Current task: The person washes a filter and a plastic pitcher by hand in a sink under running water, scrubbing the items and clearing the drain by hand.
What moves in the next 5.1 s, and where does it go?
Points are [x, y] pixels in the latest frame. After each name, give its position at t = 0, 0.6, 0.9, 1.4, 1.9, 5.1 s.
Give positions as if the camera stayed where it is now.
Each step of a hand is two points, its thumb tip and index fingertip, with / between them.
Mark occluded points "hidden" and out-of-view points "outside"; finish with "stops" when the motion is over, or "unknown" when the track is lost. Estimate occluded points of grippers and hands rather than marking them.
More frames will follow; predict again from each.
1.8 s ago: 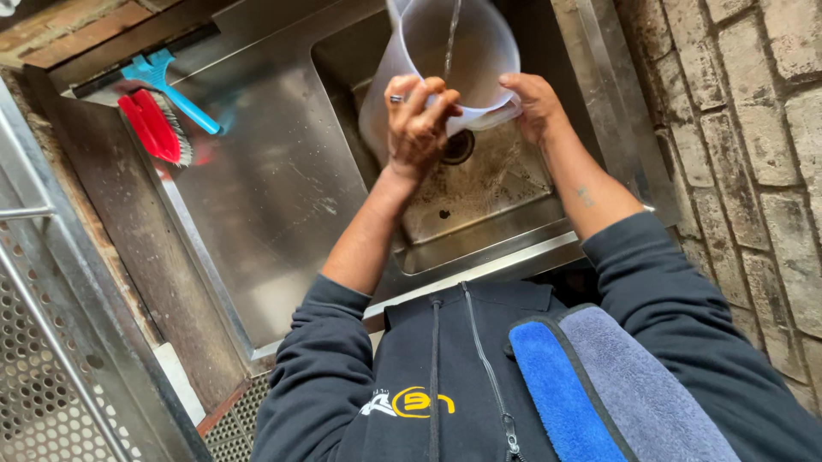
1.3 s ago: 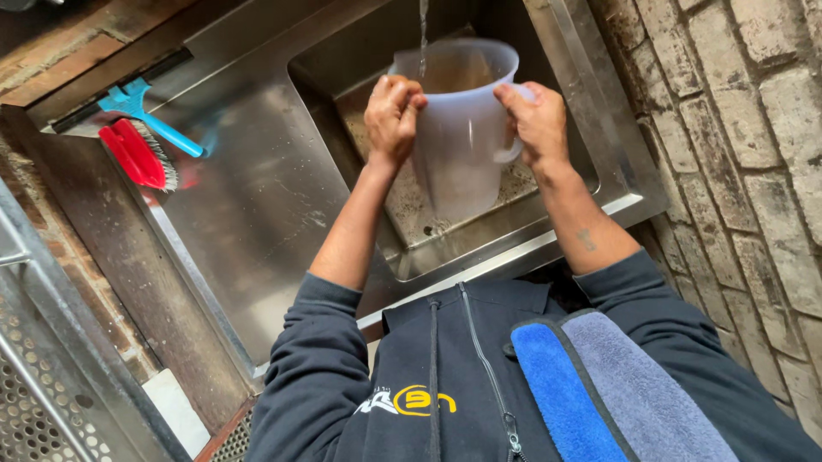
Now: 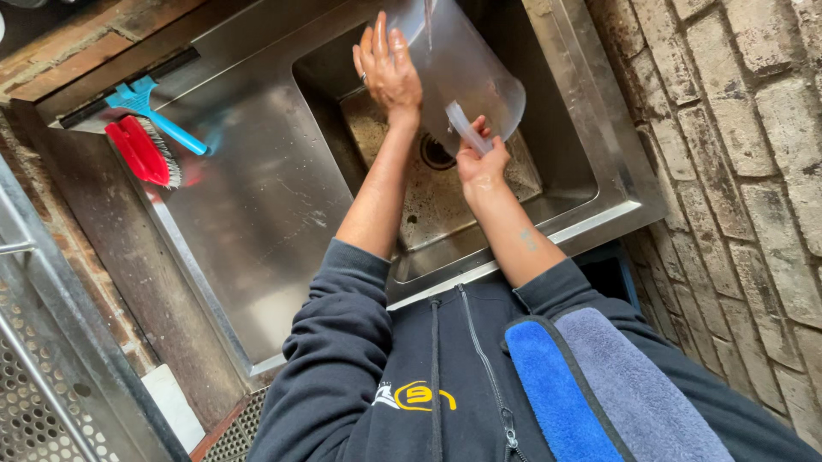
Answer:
translucent plastic pitcher: [460, 74] [461, 139] [441, 128] [456, 114] [458, 94] hidden
left hand: [393, 44]/[378, 29] [402, 187]/[404, 191] [369, 84]/[368, 74] outside outside [361, 237]/[365, 229]
right hand: [501, 138]/[490, 133] [480, 125]/[489, 123] [469, 128]/[483, 127] [473, 138]/[485, 134] [463, 130]/[464, 123] [419, 127]/[412, 110]

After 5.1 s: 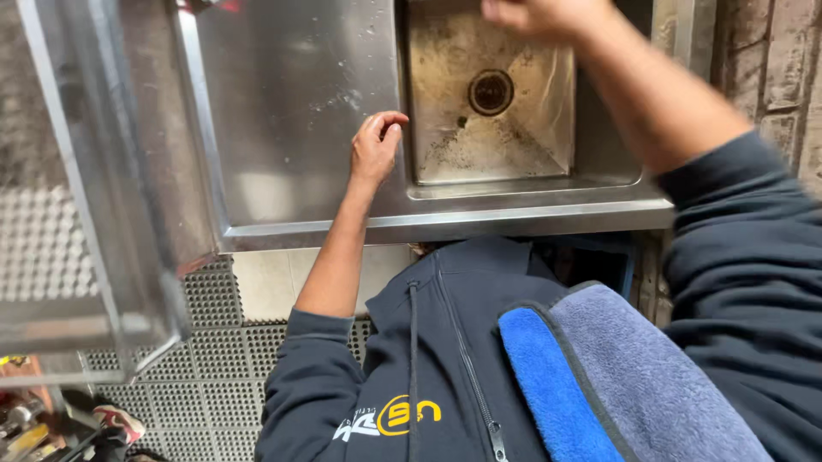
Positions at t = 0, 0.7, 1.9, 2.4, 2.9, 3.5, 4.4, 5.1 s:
left hand: [395, 127]/[401, 120] [438, 134]/[441, 125] stops
right hand: [499, 32]/[499, 11] [475, 127]/[482, 104] stops

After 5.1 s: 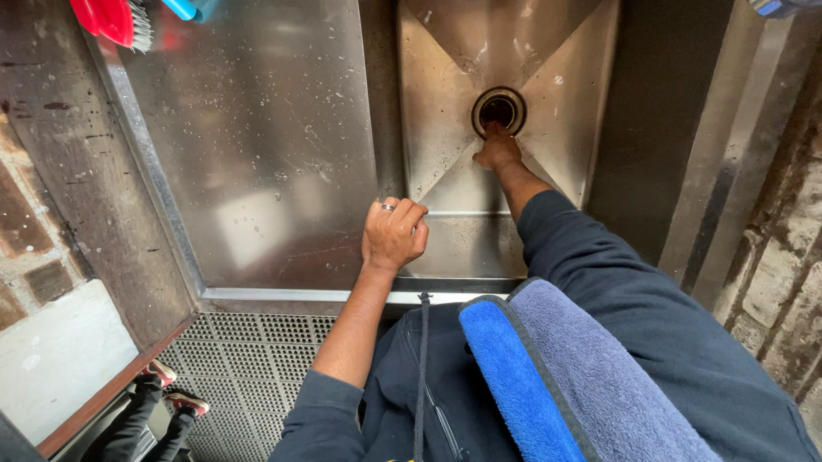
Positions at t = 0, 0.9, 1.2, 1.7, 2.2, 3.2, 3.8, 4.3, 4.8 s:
round metal drain strainer: [498, 112] [505, 119] [526, 162] [561, 392] [582, 359] [496, 118] [496, 127] [500, 111] [502, 114]
left hand: [418, 218]/[422, 215] [421, 221]/[425, 219] [426, 228]/[429, 226] [423, 225]/[426, 224] [420, 229]/[423, 228] [423, 233]/[427, 229] [423, 233]/[425, 230] [423, 228]/[425, 225] [448, 202]/[455, 196]
right hand: [477, 158]/[490, 122] [503, 143]/[497, 136] [522, 183]/[520, 180] [567, 411]/[574, 413] [572, 371]/[576, 365] [489, 146]/[500, 130] [539, 83]/[543, 82] [491, 125]/[495, 110] outside

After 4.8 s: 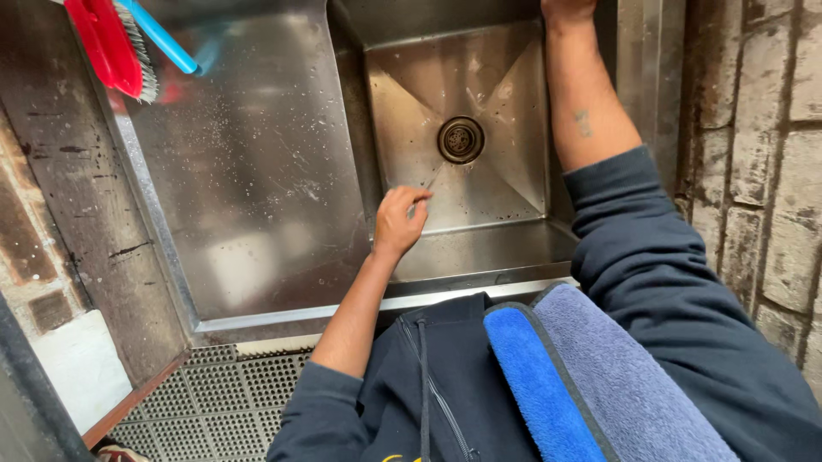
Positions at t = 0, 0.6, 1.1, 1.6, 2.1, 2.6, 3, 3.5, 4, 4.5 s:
blue and grey microfiber towel: [593, 379] [593, 379] [593, 379] [593, 379] [593, 379] [593, 379] [593, 379] [593, 379] outside outside
left hand: [423, 201]/[428, 195] outside outside outside [431, 266]/[426, 247] [312, 437]/[281, 433] outside outside outside outside
right hand: [507, 14]/outside [468, 37]/[472, 27] [466, 40]/[465, 40] [466, 169]/[467, 143] [470, 198]/[464, 172] [362, 245]/[359, 218] outside/[196, 457] outside outside outside

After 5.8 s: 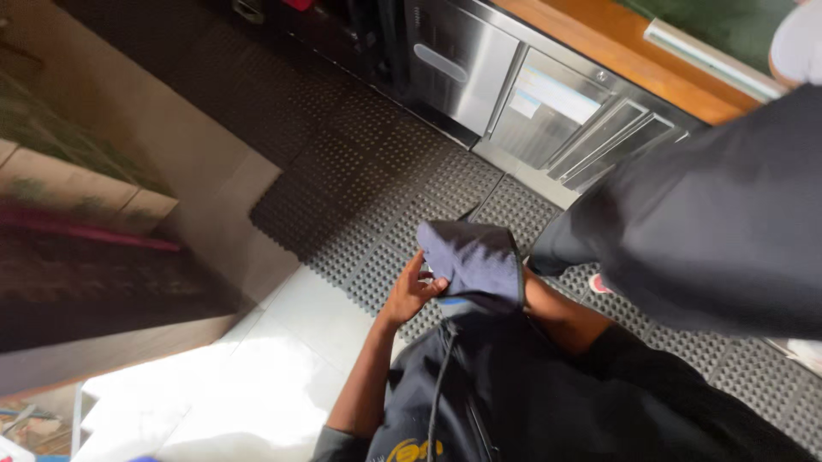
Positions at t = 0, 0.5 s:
blue and grey microfiber towel: [473, 263] [490, 125]
left hand: [440, 280]/[426, 251] [447, 114]/[449, 111]
right hand: [471, 260]/[453, 258] [476, 122]/[470, 116]

